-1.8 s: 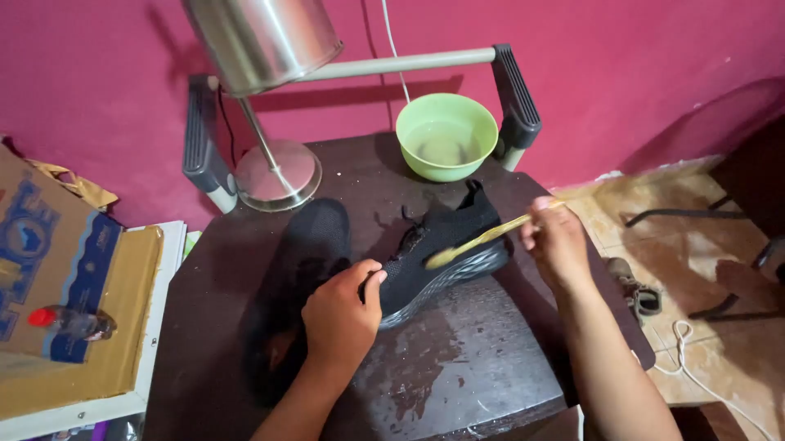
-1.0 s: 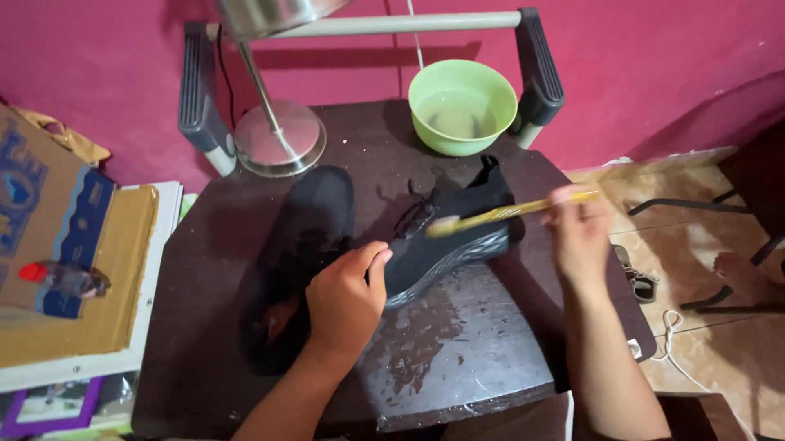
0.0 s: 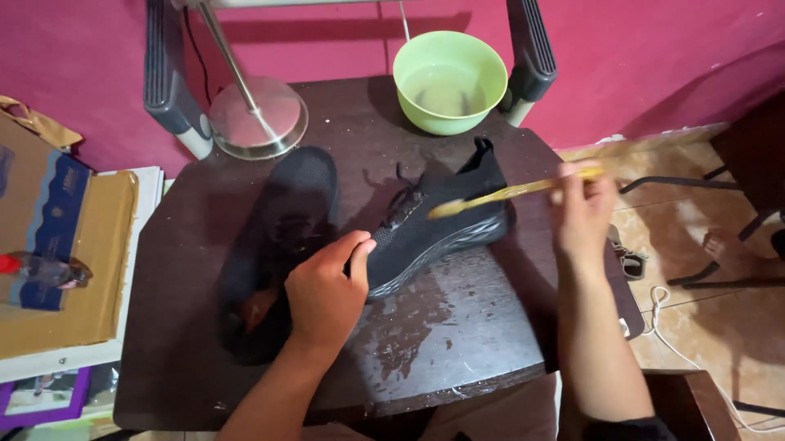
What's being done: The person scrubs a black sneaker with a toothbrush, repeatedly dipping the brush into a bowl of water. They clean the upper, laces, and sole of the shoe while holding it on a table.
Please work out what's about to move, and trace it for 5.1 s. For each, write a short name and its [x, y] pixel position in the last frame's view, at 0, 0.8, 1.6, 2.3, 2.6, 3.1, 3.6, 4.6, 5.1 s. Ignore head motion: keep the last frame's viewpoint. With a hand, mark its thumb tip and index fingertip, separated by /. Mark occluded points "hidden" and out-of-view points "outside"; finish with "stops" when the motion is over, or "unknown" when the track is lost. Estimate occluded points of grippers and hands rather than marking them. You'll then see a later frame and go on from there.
black sneaker: [429, 228] [432, 235] [431, 236] [430, 236] [428, 233] [429, 235] [432, 235] [432, 241] [438, 261]
yellow toothbrush: [515, 191] [472, 221] [480, 214] [477, 215] [505, 199] [517, 198] [575, 179] [566, 193] [600, 213]
left hand: [373, 244]/[366, 234] [378, 247]/[371, 237] [376, 248]/[369, 240] [376, 247]/[368, 241] [376, 247]/[367, 239] [376, 248]/[367, 240] [367, 249]/[368, 246] [377, 263]/[375, 255] [422, 272]/[422, 255]
right hand: [565, 165]/[564, 170] [510, 189]/[512, 200] [518, 182]/[515, 185] [515, 185]/[515, 198] [549, 173]/[545, 179] [560, 177]/[557, 190] [633, 164]/[637, 188] [636, 167]/[618, 187] [680, 184]/[655, 192]

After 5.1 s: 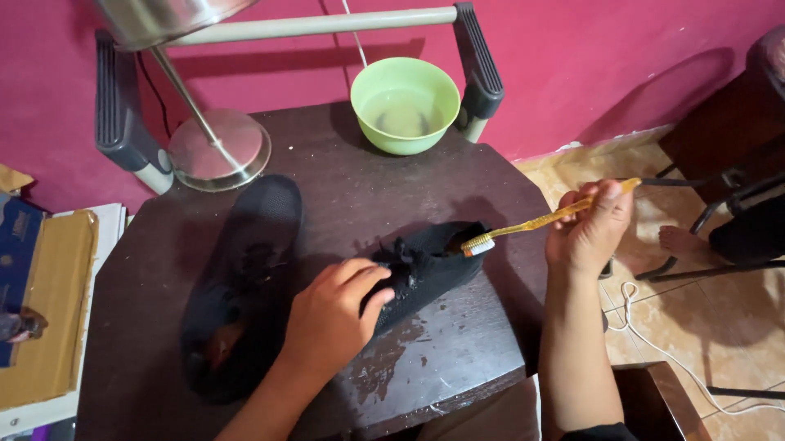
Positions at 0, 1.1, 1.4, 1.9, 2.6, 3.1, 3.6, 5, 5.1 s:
yellow toothbrush: [551, 218] [540, 239] [512, 240] [500, 227] [490, 226] [485, 236] [491, 236] [485, 227] [483, 228]
left hand: [388, 291]/[387, 274] [394, 270]/[412, 251] [414, 282]/[416, 259] [430, 283]/[419, 252] [423, 275]/[432, 237] [424, 270]/[428, 229] [413, 272]/[414, 255] [410, 276]/[413, 261] [411, 276]/[411, 261]
right hand: [615, 185]/[597, 194] [592, 212]/[580, 213] [531, 208]/[533, 215] [542, 201]/[523, 208] [518, 201]/[502, 210] [509, 212]/[488, 224] [520, 214]/[493, 227] [520, 202]/[500, 210] [507, 203]/[491, 214]

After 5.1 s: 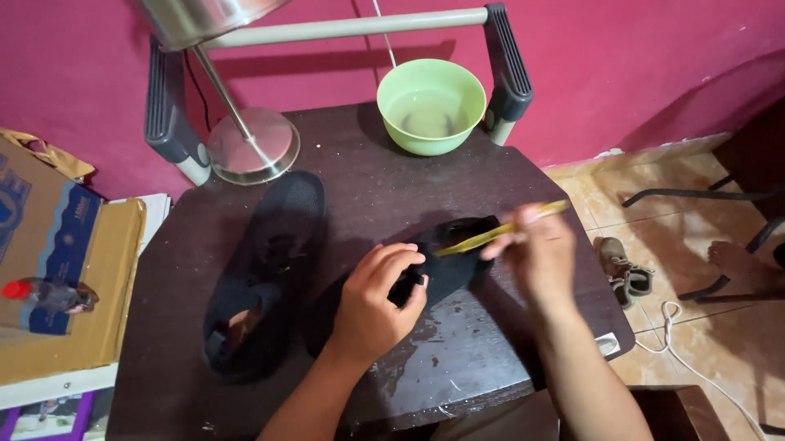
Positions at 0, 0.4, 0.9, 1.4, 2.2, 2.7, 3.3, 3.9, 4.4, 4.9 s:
black sneaker: [406, 278] [405, 279] [404, 281] [404, 281] [401, 283] [398, 284] [399, 283] [398, 282] [395, 282] [412, 261]
yellow toothbrush: [499, 232] [482, 238] [494, 233] [499, 229] [493, 235] [482, 240] [504, 230] [475, 240] [491, 231] [492, 228]
left hand: [421, 274]/[422, 258] [428, 271]/[422, 254] [426, 269]/[419, 247] [424, 269]/[412, 231] [411, 270]/[422, 240] [419, 269]/[418, 239] [418, 273]/[414, 237] [414, 268]/[411, 233] [406, 333]/[351, 225] [412, 295]/[379, 252]
right hand: [525, 207]/[508, 217] [501, 216]/[486, 228] [521, 210]/[499, 220] [536, 202]/[512, 214] [516, 217]/[496, 225] [506, 220]/[481, 230] [546, 207]/[516, 218] [486, 223]/[463, 238] [525, 204]/[499, 217] [511, 207]/[485, 221]

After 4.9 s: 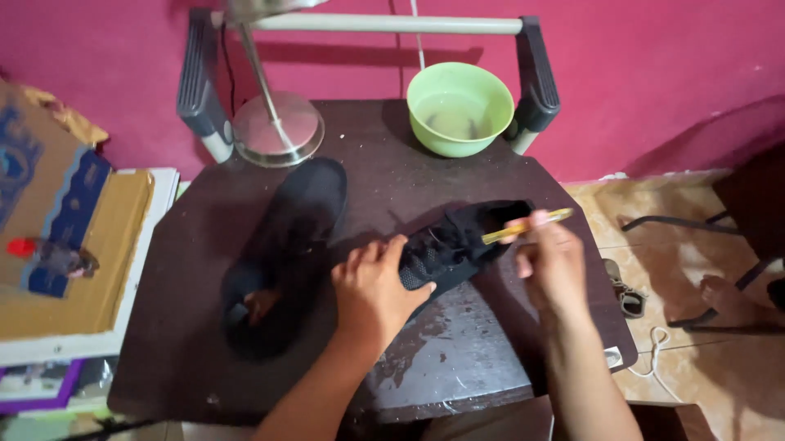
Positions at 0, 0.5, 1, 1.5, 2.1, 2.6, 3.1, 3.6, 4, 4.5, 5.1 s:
black sneaker: [434, 255] [433, 256] [454, 234] [464, 233] [464, 233] [462, 231] [463, 231] [460, 232] [458, 237] [462, 232] [457, 230]
yellow toothbrush: [518, 229] [526, 221] [535, 223] [530, 216] [539, 216] [533, 218] [528, 226] hidden hidden hidden hidden
left hand: [431, 288]/[403, 243] [409, 323]/[390, 233] [411, 291]/[404, 224] [419, 286]/[418, 222] [417, 281]/[417, 221] [417, 281]/[417, 220] [418, 282]/[417, 220] [393, 295]/[421, 226] [385, 287]/[403, 217] [394, 289]/[400, 213] [392, 284]/[395, 211]
right hand: [539, 210]/[511, 222] [558, 206]/[528, 214] [560, 205]/[563, 207] [554, 207]/[540, 198] [580, 202]/[568, 183] [551, 213]/[538, 200] [522, 225]/[522, 215] [530, 222]/[524, 216] [512, 233]/[508, 235] [533, 226]/[528, 223] [523, 231]/[517, 230]

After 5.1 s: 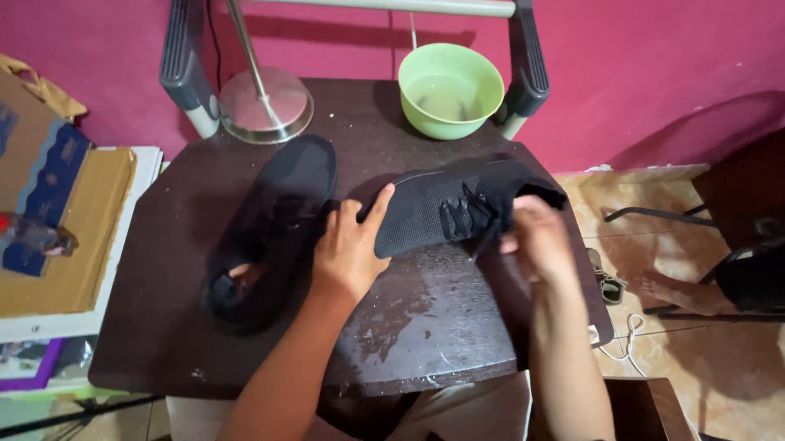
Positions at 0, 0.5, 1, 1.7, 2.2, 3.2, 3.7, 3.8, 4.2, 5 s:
yellow toothbrush: hidden hidden hidden hidden [537, 197] [534, 201] [564, 202] [539, 203] [532, 204] [558, 210]
left hand: [383, 262]/[388, 189] [383, 259]/[381, 186] [384, 259]/[379, 185] [381, 253]/[377, 184] [381, 255]/[373, 184] [385, 254]/[376, 186] stops
right hand: [514, 213]/[508, 212] [517, 206]/[514, 207] [524, 204]/[527, 204] [519, 204]/[515, 205] [584, 187]/[580, 182] [569, 196]/[564, 188] [642, 194]/[640, 192] [596, 198]/[592, 196] [563, 195]/[564, 196] [619, 191]/[609, 182]

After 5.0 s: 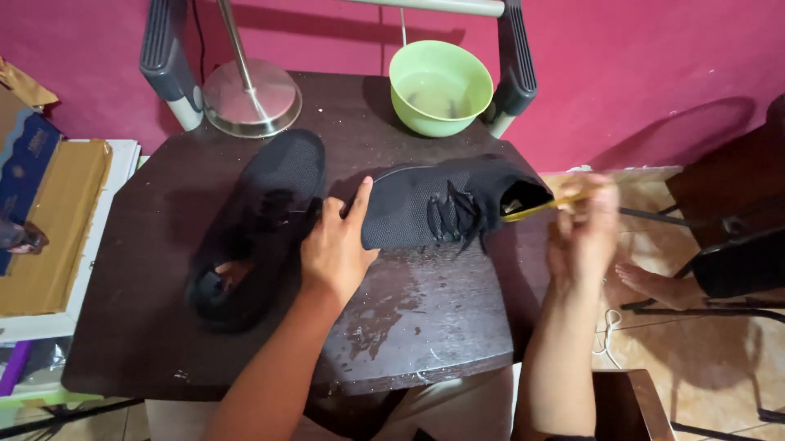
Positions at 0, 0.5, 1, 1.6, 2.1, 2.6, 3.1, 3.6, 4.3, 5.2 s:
black sneaker: [438, 207] [437, 200] [432, 199] [436, 202] [433, 199] [435, 193] [455, 204] [452, 202] [448, 198] [425, 183]
yellow toothbrush: [543, 207] [545, 207] [549, 205] [510, 198] [594, 192] [537, 238] [438, 252] [421, 253] [437, 258] [480, 227]
left hand: [373, 252]/[367, 182] [375, 253]/[361, 182] [376, 252]/[358, 182] [377, 255]/[360, 182] [380, 253]/[361, 180] [406, 256]/[365, 185] [411, 266]/[386, 190] [410, 262]/[377, 187] [410, 256]/[373, 187] [402, 228]/[362, 188]
right hand: [601, 188]/[592, 180] [600, 197]/[585, 187] [631, 191]/[617, 186] [530, 193]/[523, 188] [670, 218]/[657, 213] [527, 311]/[543, 289] [455, 309]/[451, 275] [446, 303]/[442, 270] [472, 309]/[456, 279] [499, 282]/[495, 249]

